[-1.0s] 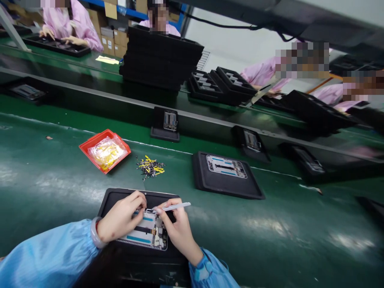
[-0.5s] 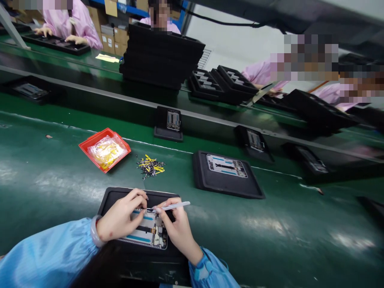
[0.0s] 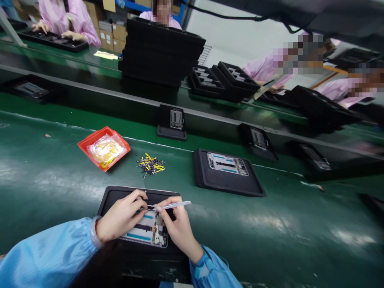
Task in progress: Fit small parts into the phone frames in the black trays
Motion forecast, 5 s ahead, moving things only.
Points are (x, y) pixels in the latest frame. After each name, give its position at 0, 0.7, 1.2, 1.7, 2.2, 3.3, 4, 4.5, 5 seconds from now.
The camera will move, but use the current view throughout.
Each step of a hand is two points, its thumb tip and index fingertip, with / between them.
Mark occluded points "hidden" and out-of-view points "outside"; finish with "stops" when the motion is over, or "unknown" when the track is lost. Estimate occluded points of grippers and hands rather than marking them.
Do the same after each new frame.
silver tweezers: (173, 206) (176, 206) (172, 206) (171, 208) (169, 212) (170, 211) (174, 210) (172, 210) (182, 209)
left hand: (142, 207)/(145, 212) (141, 209)/(144, 212) (141, 210)/(144, 213) (143, 208)/(146, 214) (143, 207)/(145, 216) (133, 217)/(147, 219) (137, 216)/(145, 215) (139, 217)/(145, 214) (141, 215)/(146, 212)
right hand: (160, 206)/(162, 207) (163, 206)/(167, 206) (160, 206)/(163, 206) (159, 208)/(161, 208) (156, 212)/(151, 212) (156, 210)/(152, 210) (158, 208)/(155, 209) (157, 209)/(154, 210) (165, 206)/(162, 207)

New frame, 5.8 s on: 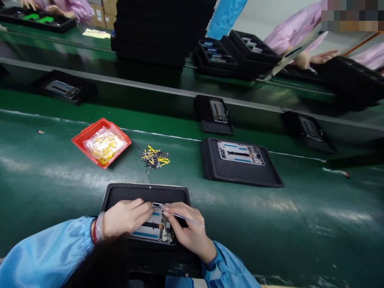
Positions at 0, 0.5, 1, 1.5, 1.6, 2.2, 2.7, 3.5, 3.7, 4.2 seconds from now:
left hand: (147, 213)/(152, 210) (149, 216)/(152, 212) (147, 216)/(152, 211) (147, 211)/(152, 209) (146, 212)/(151, 210) (145, 211)/(150, 211) (144, 212)/(150, 211) (147, 210)/(151, 209) (144, 208)/(152, 208) (140, 205)/(146, 211)

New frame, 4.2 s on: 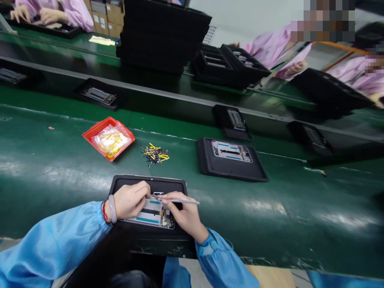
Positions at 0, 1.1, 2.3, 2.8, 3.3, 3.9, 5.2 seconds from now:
silver tweezers: (179, 200) (140, 142) (137, 149) (143, 148) (140, 143) (168, 160) (190, 186)
left hand: (143, 194)/(148, 200) (147, 194)/(152, 197) (148, 195)/(152, 197) (149, 196)/(153, 198) (118, 148)/(118, 145) (108, 145)/(112, 141) (147, 224)/(155, 196)
right hand: (163, 200)/(160, 200) (127, 145)/(130, 144) (127, 151)/(126, 149) (130, 150)/(132, 148) (123, 145)/(128, 142) (151, 162)/(156, 156) (177, 181)/(179, 179)

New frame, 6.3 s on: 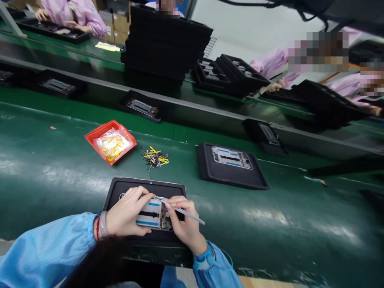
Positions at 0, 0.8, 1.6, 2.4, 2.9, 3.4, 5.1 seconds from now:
silver tweezers: (184, 212) (186, 215) (204, 217) (186, 209) (177, 210) (209, 212) (240, 131)
black foam tray: (146, 213) (146, 213) (146, 213) (146, 213) (146, 213) (146, 213) (222, 121)
phone frame with blue strips: (147, 212) (146, 212) (146, 200) (148, 211) (147, 217) (149, 210) (226, 116)
left hand: (144, 227)/(155, 199) (146, 226)/(157, 198) (146, 211)/(153, 187) (147, 227)/(157, 199) (146, 232)/(158, 203) (146, 222)/(154, 195) (128, 177)/(136, 171)
right hand: (170, 205)/(172, 208) (170, 207)/(170, 209) (187, 210)/(189, 210) (171, 202)/(164, 204) (166, 206)/(161, 207) (202, 208)/(196, 205) (225, 126)/(226, 128)

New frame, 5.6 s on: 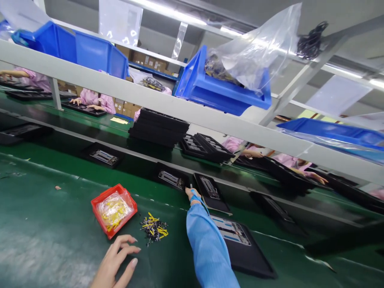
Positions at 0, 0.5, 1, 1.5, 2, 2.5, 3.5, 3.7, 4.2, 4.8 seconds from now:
silver tweezers: (220, 202) (212, 203) outside (153, 237) (161, 225) (145, 223) (129, 200) (130, 202) (124, 216) (142, 212)
black foam tray: (170, 178) (178, 191) outside outside stops
phone frame with blue strips: (172, 179) (177, 188) outside outside stops
left hand: (133, 260)/(139, 253) (128, 245)/(133, 237) (122, 242)/(127, 234) (130, 249)/(136, 249) (135, 251)/(141, 243) (129, 237)/(132, 235) (103, 215)/(108, 212) (105, 216)/(110, 213) (109, 223)/(113, 224) (104, 210)/(110, 210)
right hand: (185, 181)/(187, 182) (196, 195)/(209, 208) outside (150, 244)/(146, 243) (151, 226)/(152, 232) (131, 228)/(133, 230) (125, 203)/(122, 204) (121, 204)/(117, 205) (117, 220)/(115, 224) (131, 214)/(134, 217)

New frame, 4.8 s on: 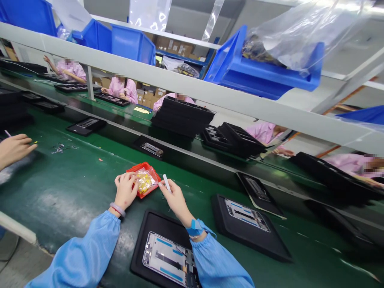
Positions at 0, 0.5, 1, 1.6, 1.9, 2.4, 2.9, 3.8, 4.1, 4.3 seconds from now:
silver tweezers: (167, 184) (180, 205) (200, 224) (215, 238) (213, 240) (206, 244) (205, 247) (204, 251) stops
small thin flex strip: (137, 178) (167, 205) (177, 225) (179, 241) (180, 243) (175, 238) stops
left hand: (136, 180)/(141, 181) (168, 211)/(166, 207) (177, 223)/(174, 224) (175, 244)/(179, 250) (175, 245)/(178, 251) (172, 247)/(177, 254) (173, 246)/(178, 253) (182, 251)/(180, 256) (180, 250)/(179, 255) (178, 249)/(178, 254)
right hand: (159, 183)/(160, 187) (172, 203)/(169, 207) (190, 227)/(188, 231) (218, 231)/(204, 238) (206, 240)/(201, 240) (193, 245)/(194, 244) (191, 246)/(192, 249) (191, 249)/(192, 253) stops

